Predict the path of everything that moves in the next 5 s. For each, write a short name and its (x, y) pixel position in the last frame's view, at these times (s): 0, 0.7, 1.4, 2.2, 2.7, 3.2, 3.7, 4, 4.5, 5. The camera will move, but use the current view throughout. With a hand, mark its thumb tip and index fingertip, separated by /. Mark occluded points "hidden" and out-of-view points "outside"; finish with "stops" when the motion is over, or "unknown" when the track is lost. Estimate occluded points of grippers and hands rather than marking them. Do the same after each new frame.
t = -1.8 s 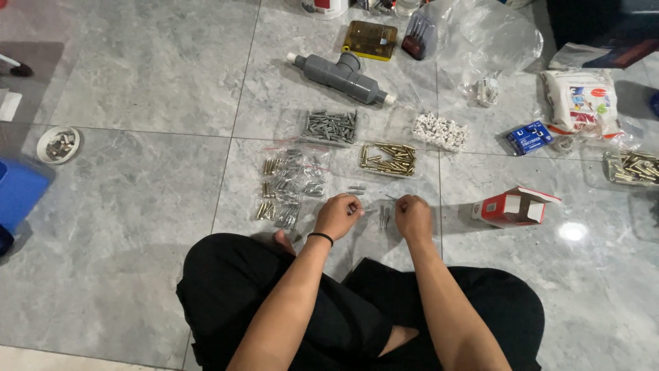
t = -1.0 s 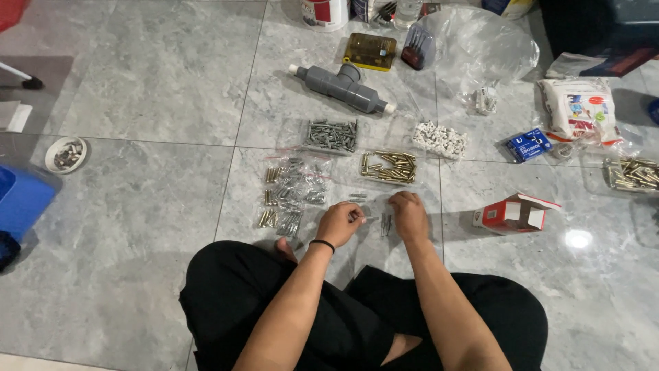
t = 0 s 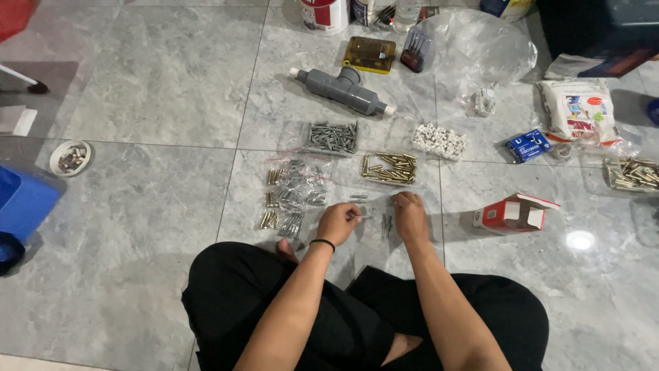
gray wall plug: (389, 224) (389, 224) (388, 222) (387, 220) (371, 232) (370, 241) (337, 219) (341, 220) (350, 220) (352, 219)
silver screw: hidden hidden hidden hidden (383, 231) (382, 232) (420, 228) (407, 227) (399, 219) (391, 216)
left hand: (357, 221)/(358, 217) (369, 223)/(378, 218) (356, 218)/(360, 212) (372, 220)/(378, 208) (371, 238)/(377, 228) (372, 240)/(376, 237) (348, 217)/(348, 219) (350, 223)/(350, 219) stops
right hand: (397, 206)/(392, 199) (405, 205)/(403, 201) (389, 222)/(391, 222) (388, 212)/(390, 217) (385, 225)/(389, 220) (390, 228)/(385, 243) (420, 220)/(418, 219) (408, 226)/(407, 220) (400, 220)/(399, 217) (395, 218)/(393, 216)

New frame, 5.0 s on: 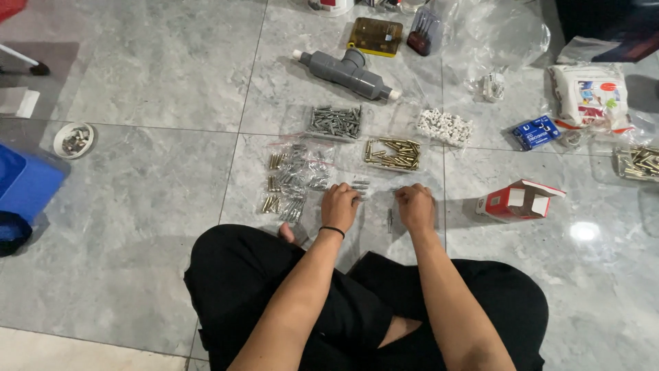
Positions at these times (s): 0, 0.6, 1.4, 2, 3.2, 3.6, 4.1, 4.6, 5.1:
red and white cardboard box: (517, 201) (517, 201) (517, 201) (517, 201) (517, 201) (517, 201) (518, 195) (531, 198) (519, 203)
gray wall plug: (390, 217) (386, 213) (377, 196) (340, 184) (354, 198) (359, 199) (374, 213) (380, 217) (379, 216)
silver screw: (390, 228) (389, 214) (388, 196) (411, 190) (396, 207) stops
left hand: (357, 203)/(358, 200) (377, 203)/(376, 202) (374, 197)/(378, 193) (352, 178)/(352, 181) (360, 201)/(360, 198) (367, 201)/(368, 199) (383, 218)/(385, 215) (390, 221)/(393, 219) (389, 220)/(391, 218)
right hand: (400, 199)/(398, 197) (390, 215)/(395, 215) (396, 187)/(392, 201) (411, 190)/(412, 187) (417, 195)/(416, 189) (547, 197)/(548, 193) (526, 202)/(525, 193) (527, 202)/(530, 192) (533, 205)/(531, 198)

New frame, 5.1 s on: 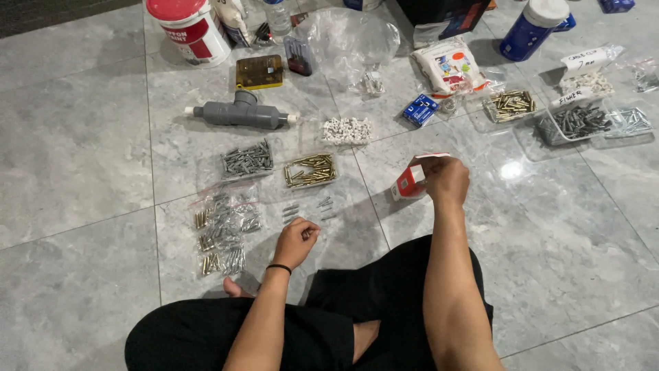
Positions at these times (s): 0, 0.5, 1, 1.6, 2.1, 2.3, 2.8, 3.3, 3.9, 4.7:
small clear zip bag: hidden hidden hidden hidden hidden hidden (430, 162) (430, 161) (408, 170) (295, 215)
left hand: (316, 235)/(318, 232) (315, 234)/(316, 231) (314, 236)/(317, 233) (314, 237)/(316, 233) (314, 237)/(316, 234) (315, 237)/(317, 233) (314, 237)/(316, 235) (312, 238)/(315, 235) (311, 237)/(313, 233) (295, 217)/(296, 217)
right hand: (429, 174)/(425, 168) (432, 168)/(428, 167) (432, 161)/(430, 162) (424, 170)/(431, 160) (420, 180)/(420, 174) (419, 180)/(419, 171) (427, 164)/(432, 157) (430, 163)/(434, 164) (407, 161)/(410, 152) (300, 215)/(304, 201)

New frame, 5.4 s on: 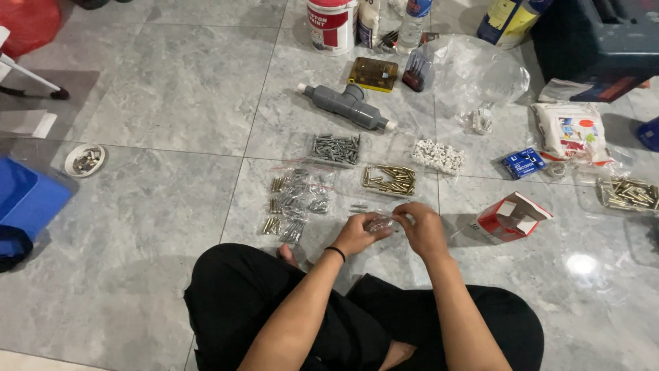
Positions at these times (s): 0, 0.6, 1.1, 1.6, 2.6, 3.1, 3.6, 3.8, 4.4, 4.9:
small clear zip bag: (380, 223) (381, 224) (384, 225) (383, 226) (378, 236) (372, 240) (342, 217) (348, 218) (349, 220) (353, 224)
left hand: (391, 232)/(386, 225) (384, 232)/(382, 227) (388, 231)/(384, 231) (385, 234)/(382, 231) (375, 247)/(372, 242) (384, 261)/(378, 232) (358, 227)/(352, 212) (364, 233)/(360, 218) (366, 233)/(361, 219) (367, 236)/(363, 231)
right hand: (395, 218)/(395, 215) (388, 224)/(387, 226) (388, 229)/(387, 228) (394, 228)/(391, 224) (389, 241)/(391, 231) (378, 250)/(379, 244) (383, 227)/(381, 221) (375, 233)/(368, 228) (377, 214)/(375, 212) (361, 225)/(361, 224)

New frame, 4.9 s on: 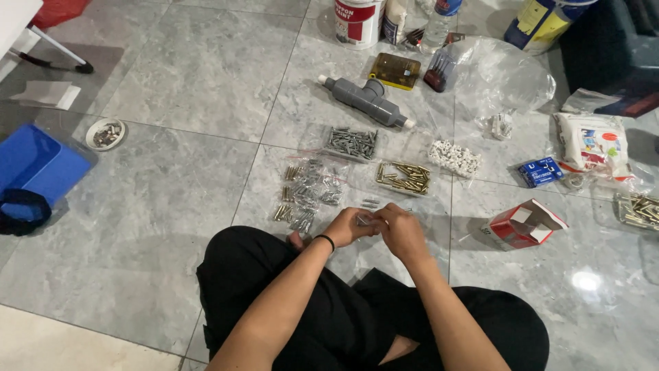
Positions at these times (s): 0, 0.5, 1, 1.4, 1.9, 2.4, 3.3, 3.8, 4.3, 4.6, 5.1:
small clear zip bag: (366, 220) (366, 218) (366, 218) (362, 216) (354, 201) (357, 208) (361, 214) (365, 216) (366, 220) (364, 211) (353, 202)
left hand: (378, 233)/(375, 227) (379, 234)/(376, 228) (375, 231)/(372, 223) (375, 229)/(372, 222) (368, 208)/(366, 200) (369, 218)/(366, 208) (376, 227)/(373, 220) (376, 230)/(375, 219) (378, 235)/(378, 226) (375, 221)/(374, 217) (365, 210)/(364, 202)

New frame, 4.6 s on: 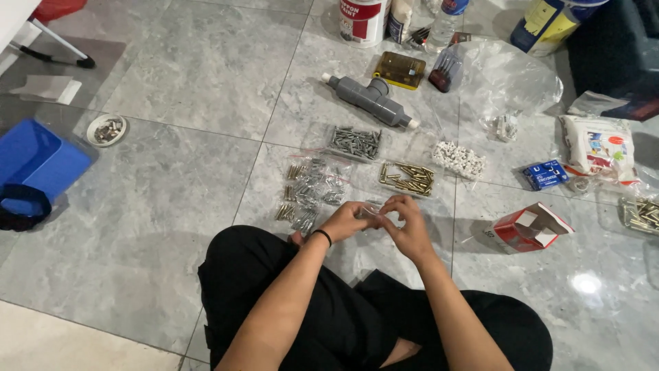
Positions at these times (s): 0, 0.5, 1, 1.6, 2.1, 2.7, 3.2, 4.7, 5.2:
small clear zip bag: (370, 213) (359, 204) (366, 212) (368, 215) (370, 217) (370, 219) (369, 221) (361, 210) (363, 214)
left hand: (380, 224)/(379, 219) (371, 212)/(370, 204) (373, 225)/(371, 216) (378, 228)/(376, 220) (376, 230)/(377, 225) (377, 230)/(377, 226) (382, 232)/(380, 227) (373, 226)/(369, 210) (372, 233)/(373, 219)
right hand: (377, 218)/(380, 217) (378, 229)/(375, 223) (392, 213)/(390, 202) (377, 213)/(379, 210) (380, 214)/(382, 214) (384, 219)/(385, 217) (375, 225)/(376, 224) (383, 228)/(378, 219) (386, 206)/(389, 198)

